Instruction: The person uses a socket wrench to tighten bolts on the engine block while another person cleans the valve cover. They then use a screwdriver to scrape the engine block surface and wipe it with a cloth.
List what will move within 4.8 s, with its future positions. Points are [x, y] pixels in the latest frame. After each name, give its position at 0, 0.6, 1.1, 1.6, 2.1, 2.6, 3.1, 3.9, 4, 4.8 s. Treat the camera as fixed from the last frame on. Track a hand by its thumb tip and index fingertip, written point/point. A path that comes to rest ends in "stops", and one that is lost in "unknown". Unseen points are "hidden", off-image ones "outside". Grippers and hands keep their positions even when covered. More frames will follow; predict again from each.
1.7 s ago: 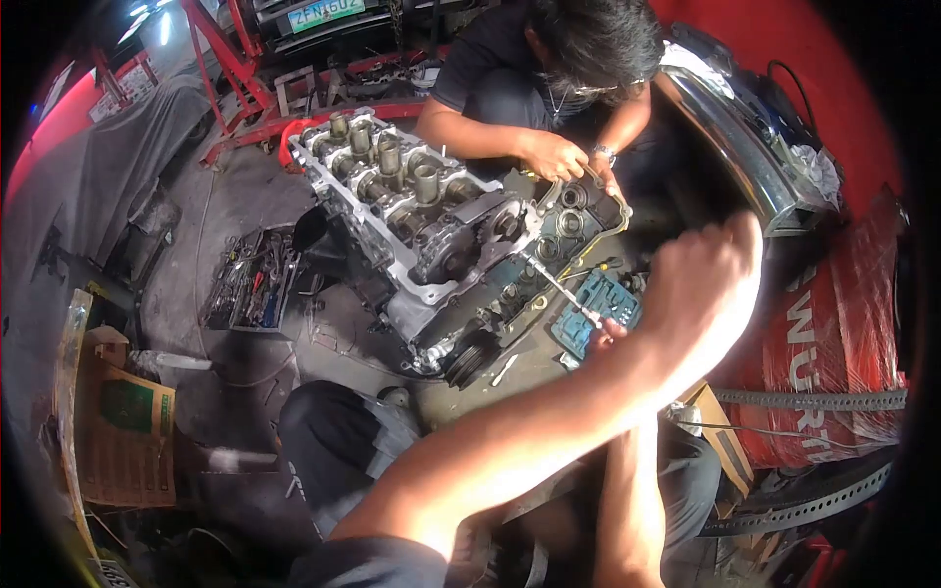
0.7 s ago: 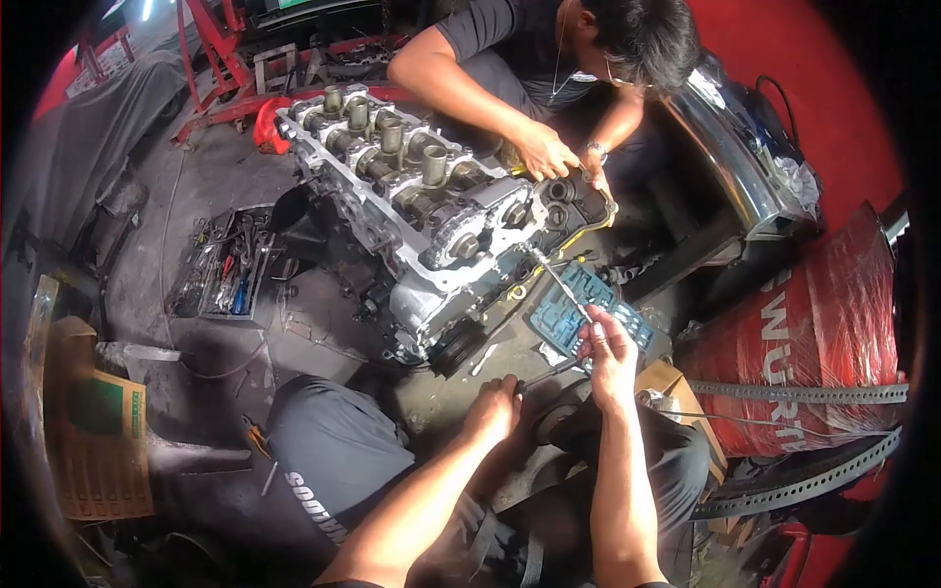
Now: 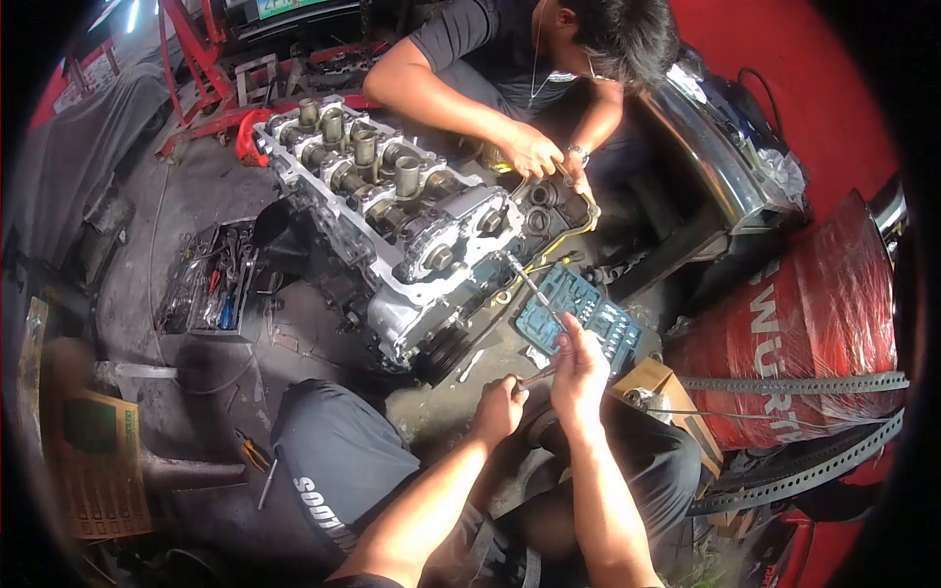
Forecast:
chrome socket wrench with extension: [566, 331] [577, 324] [572, 324] [570, 323] [577, 321] [569, 316] [557, 306] [555, 303] [556, 304] [557, 315]
left hand: [525, 392]/[520, 381] [520, 433]/[499, 431] [512, 436]/[489, 438] [510, 422]/[490, 426] [513, 426]/[492, 432] [513, 430]/[489, 438] [510, 430]/[486, 438] [516, 434]/[482, 442] [514, 434]/[480, 445] [511, 403]/[498, 399]
right hand: [568, 339]/[565, 319] [578, 311]/[572, 313] [569, 311]/[570, 330] [553, 315]/[584, 316] [576, 327]/[584, 317] [556, 322]/[569, 312] [547, 299]/[556, 309] [549, 299]/[553, 314] [549, 299]/[553, 314] [555, 316]/[559, 310]

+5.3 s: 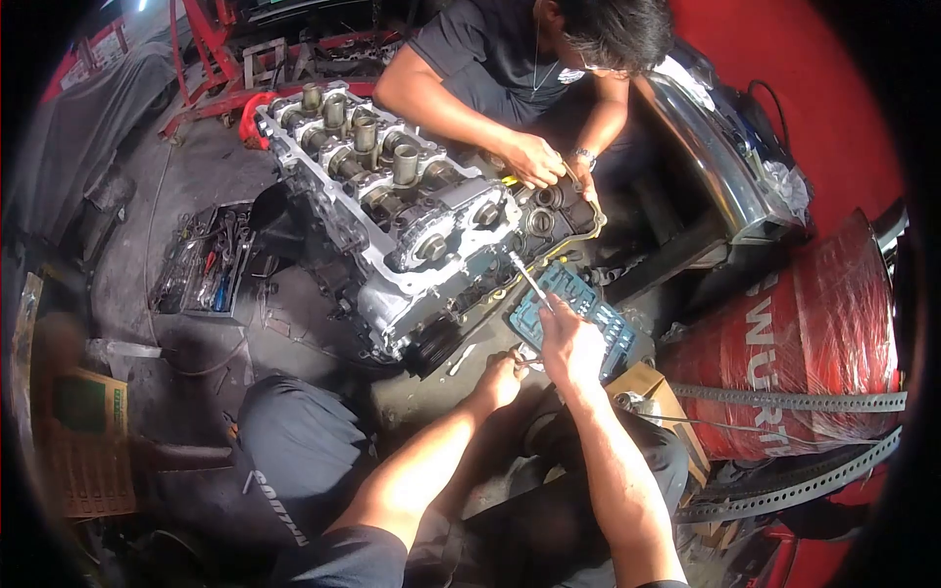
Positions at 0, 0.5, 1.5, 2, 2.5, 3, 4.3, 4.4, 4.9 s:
chrome socket wrench with extension: [548, 307] [546, 305] [550, 300] [552, 300] [552, 302] [540, 336] [525, 327] stops
left hand: [523, 368]/[518, 364] [532, 353]/[528, 350] [508, 383]/[499, 379] [501, 391]/[490, 393] [516, 381]/[505, 375] [466, 429]/[453, 416] [479, 434]/[467, 421] [475, 443]/[459, 434] [472, 458]/[446, 468]
right hand: [545, 313]/[552, 296] [540, 311]/[547, 292] [542, 299]/[552, 290] [542, 299]/[551, 293] [543, 301]/[554, 292] [530, 332]/[533, 330] [521, 326]/[528, 319] [517, 325]/[521, 321] [516, 326]/[514, 332]

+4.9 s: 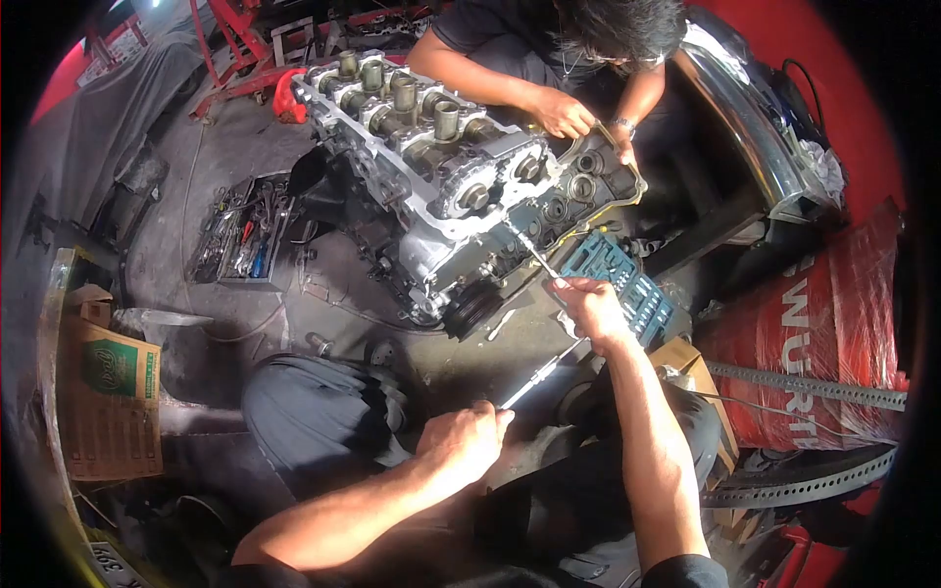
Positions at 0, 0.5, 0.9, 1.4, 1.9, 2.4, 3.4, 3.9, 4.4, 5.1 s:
chrome socket wrench with extension: [565, 287] [567, 289] [556, 330] [537, 319] [539, 314] [540, 312] [540, 309] [528, 345] [513, 337] [514, 340]
left hand: [508, 416]/[481, 426] [507, 417]/[483, 422] [495, 415]/[484, 406] [485, 402]/[476, 386] [505, 389]/[500, 379] [519, 373]/[515, 364] [496, 394]/[490, 396] [514, 407]/[501, 408] [486, 410]/[469, 410] [448, 473]/[418, 483]
right hand: [557, 283]/[554, 290] [556, 283]/[556, 289] [549, 326]/[552, 321] [532, 315]/[537, 308] [532, 316]/[544, 302] [533, 313]/[543, 298] [535, 310]/[540, 310] [524, 352]/[532, 347] [508, 346]/[515, 341] [505, 337]/[499, 344]

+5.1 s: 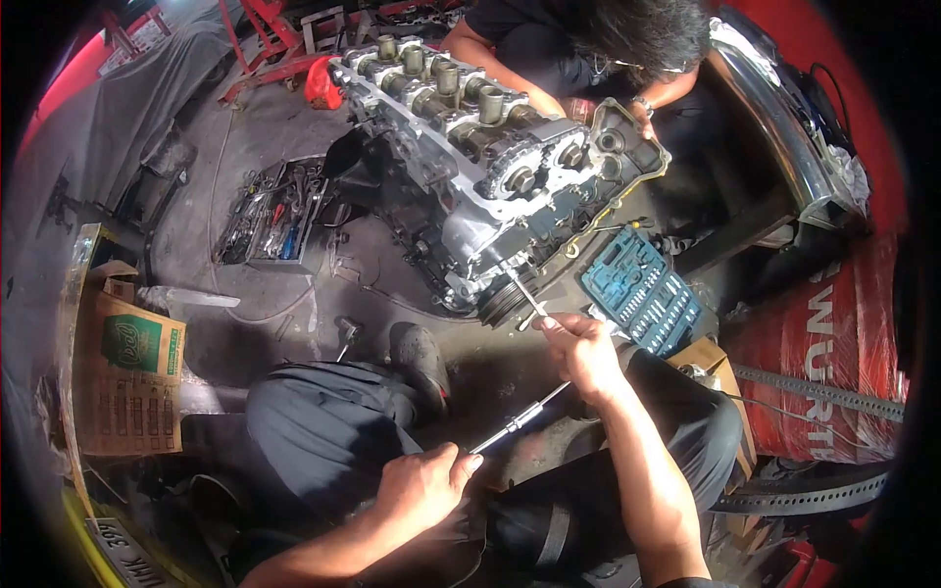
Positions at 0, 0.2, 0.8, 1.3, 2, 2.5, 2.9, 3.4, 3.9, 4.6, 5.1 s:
chrome socket wrench with extension: [553, 326] [553, 324] [560, 339] [530, 360] [532, 351] [534, 347] [544, 346] [549, 341] [535, 345] [536, 338] [561, 339]
left hand: [479, 459]/[447, 468] [471, 466]/[437, 471] [479, 466]/[454, 456] [446, 502]/[421, 494] [455, 470]/[438, 471] [443, 513]/[435, 482] [502, 518]/[500, 496] [442, 495]/[432, 473] [459, 445]/[460, 428] [438, 498]/[432, 487] [475, 465]/[462, 448]
right hand: [544, 323]/[536, 330] [544, 322]/[536, 330] [552, 336]/[544, 339] [523, 360]/[514, 361] [525, 353]/[526, 342] [530, 338]/[511, 345] [531, 335]/[513, 345] [543, 344]/[531, 339] [530, 352]/[536, 327] [534, 336]/[528, 327] [565, 344]/[563, 327]

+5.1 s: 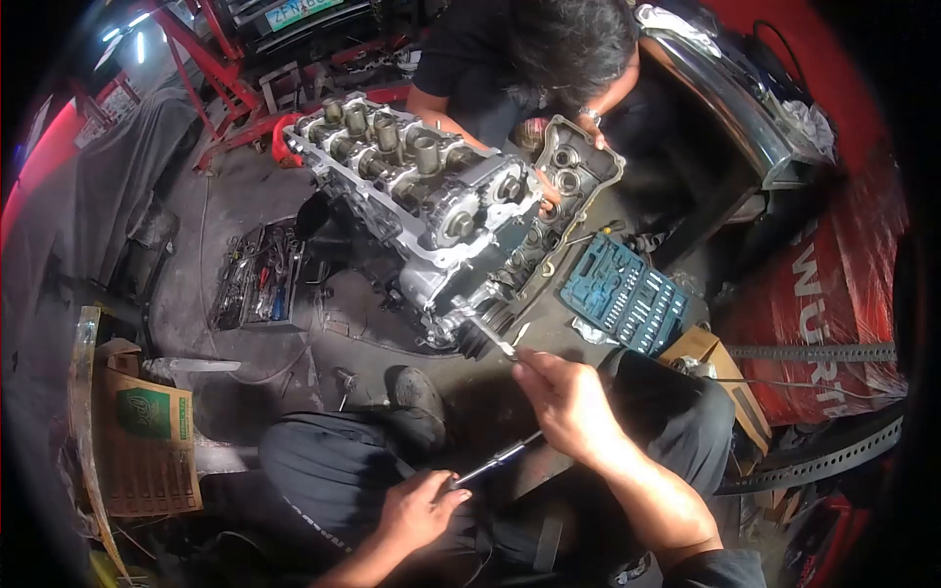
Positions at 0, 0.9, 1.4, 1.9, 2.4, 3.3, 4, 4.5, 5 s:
chrome socket wrench with extension: [523, 365] [534, 323] [564, 321] [558, 298] [554, 296] [556, 299] [551, 295] [554, 298] [576, 280]
left hand: [466, 490]/[452, 476] [498, 458]/[477, 456] [515, 416]/[503, 404] [527, 391]/[516, 388] [484, 448]/[467, 446] [508, 447]/[486, 445] [502, 455]/[476, 461] [507, 444]/[484, 445] [537, 386]/[520, 385]
right hand: [520, 371]/[520, 354] [531, 326]/[532, 310] [560, 326]/[562, 309] [550, 300]/[555, 285] [550, 298]/[552, 289] [552, 301]/[557, 285] [548, 298]/[552, 286] [552, 299]/[554, 290] [569, 277]/[575, 262]

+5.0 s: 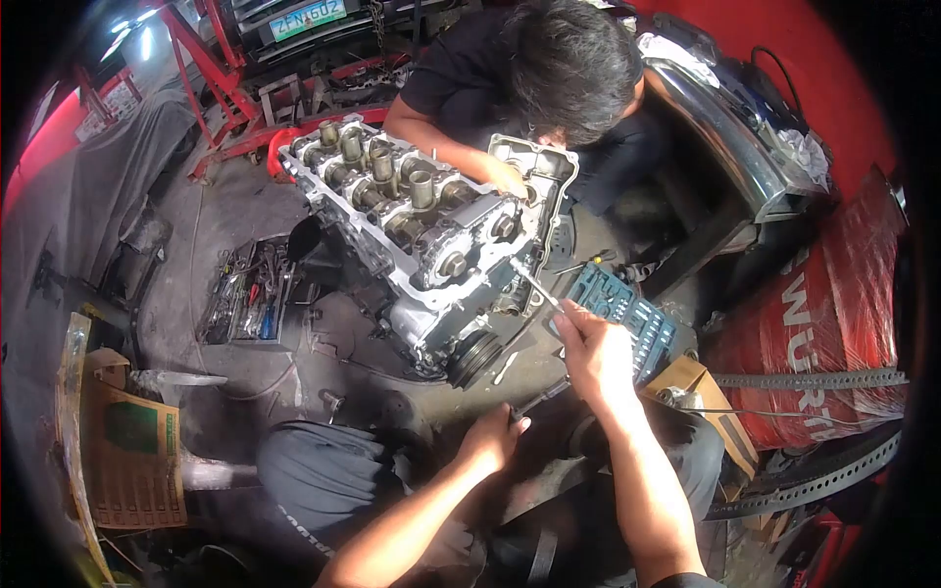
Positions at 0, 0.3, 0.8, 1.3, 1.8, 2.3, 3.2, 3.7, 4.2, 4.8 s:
chrome socket wrench with extension: [566, 316] [568, 312] [567, 305] [628, 352] [624, 369] [577, 367] [624, 344] stops
yellow and black screwdriver: [587, 263] [587, 263] [587, 263] [587, 263] [587, 263] [587, 263] [587, 263] [587, 263] [575, 271] [618, 286]
left hand: [524, 420]/[507, 418] [553, 400]/[541, 395] [525, 431]/[509, 429] [558, 442]/[557, 432] [565, 420]/[560, 403] [578, 450]/[560, 405] [545, 473]/[543, 440] [527, 462]/[526, 437] [531, 476]/[532, 453] [616, 515]/[627, 495]
right hand: [559, 318]/[566, 302] [561, 312]/[571, 294] [563, 312]/[569, 302] [639, 346]/[633, 347] [617, 361]/[633, 364] [575, 365]/[581, 368] [593, 302]/[597, 295] [570, 278]/[571, 275] [565, 293]/[566, 291] [622, 273]/[627, 277]

